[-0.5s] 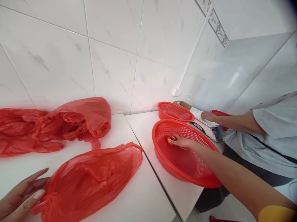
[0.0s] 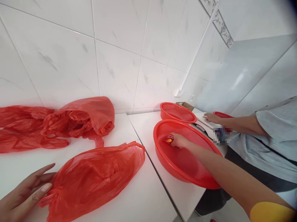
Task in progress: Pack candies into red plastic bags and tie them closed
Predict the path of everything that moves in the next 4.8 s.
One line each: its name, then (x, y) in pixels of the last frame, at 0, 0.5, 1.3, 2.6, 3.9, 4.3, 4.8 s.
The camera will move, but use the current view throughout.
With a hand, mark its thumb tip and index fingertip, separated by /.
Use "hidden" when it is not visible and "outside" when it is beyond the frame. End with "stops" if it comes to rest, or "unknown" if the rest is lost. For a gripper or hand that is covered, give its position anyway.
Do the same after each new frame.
red plastic bag: (93, 179) (93, 179) (95, 182) (94, 166) (83, 162) (88, 156) (95, 170)
handful of wrapped candies: (169, 139) (151, 148) (87, 181) hidden hidden hidden hidden

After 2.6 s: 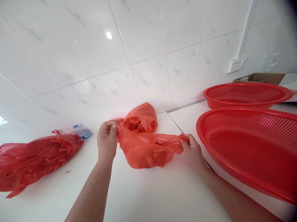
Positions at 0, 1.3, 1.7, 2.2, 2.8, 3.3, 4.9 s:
red plastic bag: (148, 150) (142, 148) (145, 144) (151, 155) (148, 157) (151, 157) (153, 171)
left hand: (117, 125)/(119, 125) (124, 141)/(126, 137) (124, 143)/(129, 137) (131, 149)/(133, 146) (126, 151)/(135, 147) (135, 152)/(138, 149) unknown

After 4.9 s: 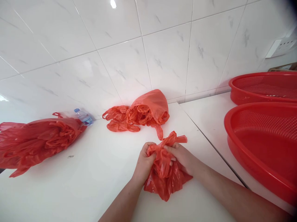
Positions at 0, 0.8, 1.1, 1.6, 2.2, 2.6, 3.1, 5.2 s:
red plastic bag: (166, 171) (164, 171) (164, 170) (168, 170) (167, 155) (165, 151) (161, 159) hidden
right hand: (163, 146)/(170, 156) (171, 138)/(165, 152) (165, 153)/(162, 144) (169, 149)/(163, 145) (182, 132)/(178, 131) (184, 132)/(181, 131) (165, 156)/(170, 162) (165, 157)/(164, 161)

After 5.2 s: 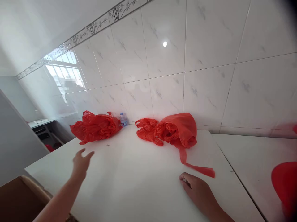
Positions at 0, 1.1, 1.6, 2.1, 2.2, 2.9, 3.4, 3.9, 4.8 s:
red plastic bag with torn handle: (183, 152) (181, 156) (176, 160) (164, 179) (157, 185) (166, 177) (166, 154) (160, 158) (180, 156)
right hand: (184, 181)/(182, 185) (189, 178)/(182, 181) (176, 204)/(175, 211) (164, 205)/(166, 209) (164, 208)/(166, 213) (187, 168)/(189, 158) (176, 187)/(172, 183) (185, 157)/(189, 146) (173, 162)/(170, 155)

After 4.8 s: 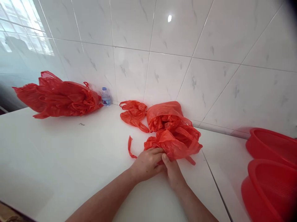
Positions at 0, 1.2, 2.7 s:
red plastic bag with torn handle: (172, 146) (161, 156) (165, 160)
left hand: (164, 163)/(166, 162) (135, 136)/(135, 138) (159, 158)/(155, 139)
right hand: (164, 152)/(160, 144) (178, 163)/(175, 152) (171, 166)/(170, 150)

